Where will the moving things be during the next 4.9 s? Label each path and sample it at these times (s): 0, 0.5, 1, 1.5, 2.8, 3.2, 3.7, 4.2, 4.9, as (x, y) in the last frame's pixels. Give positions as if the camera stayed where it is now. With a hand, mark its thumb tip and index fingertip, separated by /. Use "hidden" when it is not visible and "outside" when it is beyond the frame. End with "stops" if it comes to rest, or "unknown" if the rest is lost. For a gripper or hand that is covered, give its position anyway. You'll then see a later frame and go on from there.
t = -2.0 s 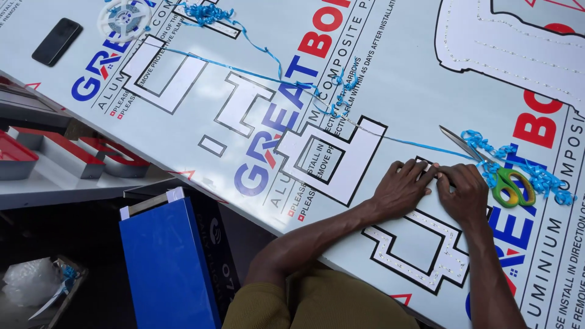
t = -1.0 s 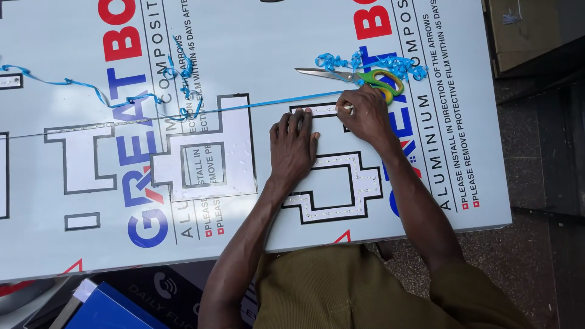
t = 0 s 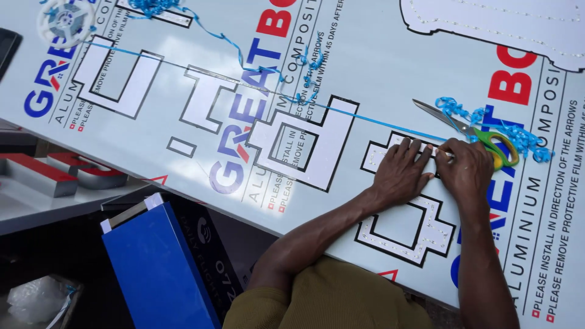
LED strip with blue backing: (384, 123) (388, 116) (387, 122) (394, 119) (386, 118) (384, 118) (384, 117) (384, 110) (361, 157)
left hand: (433, 175)/(430, 145) (435, 174)/(434, 149) (430, 174)/(431, 150) (428, 155)/(431, 146) (448, 153)/(449, 148) (446, 148)/(445, 150) (443, 148)/(445, 151) (438, 142)/(441, 138) (435, 178)/(439, 178)
right hand: (443, 152)/(444, 155) (442, 146)/(447, 152) (453, 156)/(460, 158) (460, 150)/(459, 151) (460, 155)/(459, 152) (451, 160)/(447, 159) (447, 162)/(444, 157) (454, 172)/(456, 156) (456, 191)/(458, 185)

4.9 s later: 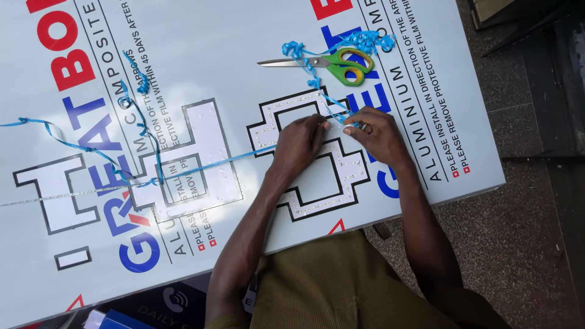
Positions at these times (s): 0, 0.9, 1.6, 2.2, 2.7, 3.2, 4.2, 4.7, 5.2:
LED strip with blue backing: (251, 154) (275, 171) (288, 167) (292, 169) (293, 175) (254, 160) (259, 156) (261, 146) (267, 147)
left hand: (323, 129)/(327, 126) (390, 167)/(395, 168) (320, 119)/(325, 114) (317, 114)/(325, 101) (315, 118)/(325, 109) (324, 115)/(327, 114) (326, 115)/(321, 117) (327, 115)/(328, 111) (338, 110)/(333, 114)
right hand: (346, 129)/(344, 121) (384, 96)/(378, 89) (333, 131)/(328, 118) (327, 132)/(329, 126) (332, 130)/(326, 125) (340, 117)/(336, 115) (345, 116)/(345, 99) (348, 109)/(346, 107) (349, 115)/(345, 113)

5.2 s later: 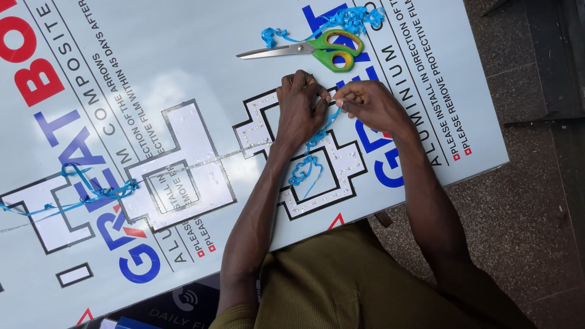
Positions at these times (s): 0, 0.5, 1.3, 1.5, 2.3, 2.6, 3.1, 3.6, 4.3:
green-handled scissors: (307, 48) (309, 48) (336, 108) (353, 125) (368, 154) (336, 145) (358, 121) (350, 165) (350, 169)
LED strip with blue backing: (256, 145) (255, 147) (242, 149) (241, 148) (250, 148) (250, 144) (238, 147) stops
left hand: (328, 99)/(323, 103) (328, 100)/(323, 103) (327, 95)/(321, 102) (327, 90)/(314, 99) (330, 101)/(323, 101) (329, 94)/(323, 97) (333, 93)/(324, 96) (324, 88)/(312, 98) (322, 88)/(310, 100)
right hand: (340, 103)/(335, 102) (350, 58)/(342, 43) (374, 145)/(326, 133) (369, 158)/(335, 153) (373, 154)/(360, 132) (352, 171)/(339, 132) (367, 141)/(336, 146) (363, 190)/(337, 193) (362, 190)/(343, 199)

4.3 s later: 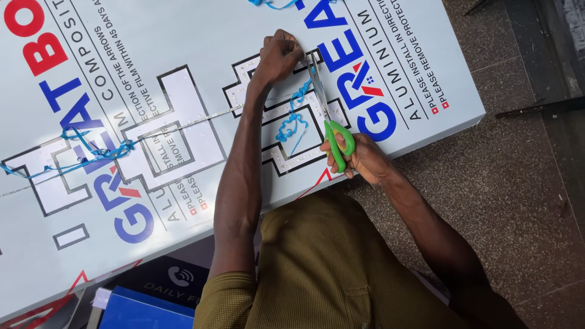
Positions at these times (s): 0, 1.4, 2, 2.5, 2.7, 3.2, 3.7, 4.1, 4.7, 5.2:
green-handled scissors: (326, 117) (325, 110) (325, 107) (367, 66) (362, 70) (360, 65) (362, 67) (358, 62) (320, 52) (214, 63)
LED strip with blue backing: (224, 111) (226, 115) (225, 114) (224, 114) (223, 115) (212, 117) (218, 116) (232, 112) (180, 104) outside
left hand: (299, 51)/(289, 64) (305, 55)/(292, 69) (304, 56)/(296, 70) (301, 63)/(313, 59) (302, 65)/(313, 58) (299, 67)/(313, 56) (311, 61)/(310, 34) (306, 69)/(299, 67) (216, 116)/(216, 110) (11, 213)/(10, 211)
right hand: (338, 135)/(323, 151) (331, 127)/(323, 138) (329, 130)/(324, 136) (356, 94)/(349, 94) (351, 96)/(347, 95) (352, 94)/(346, 92) (352, 96)/(347, 92) (349, 92)/(346, 90) (329, 89)/(327, 77) (241, 75)/(236, 72)

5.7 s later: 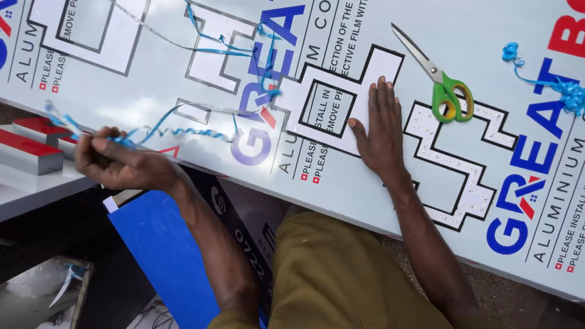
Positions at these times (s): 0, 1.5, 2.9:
LED strip with blue backing: (151, 131) (214, 108) (303, 82)
long tangled blue backing ribbon: (256, 59) (256, 59) (166, 8)
left hand: (93, 143)/(83, 138) (270, 114)/(275, 78) (129, 62)/(133, 59)
right hand: (348, 120)/(372, 85) (298, 85)/(300, 81) (423, 96)/(439, 69)

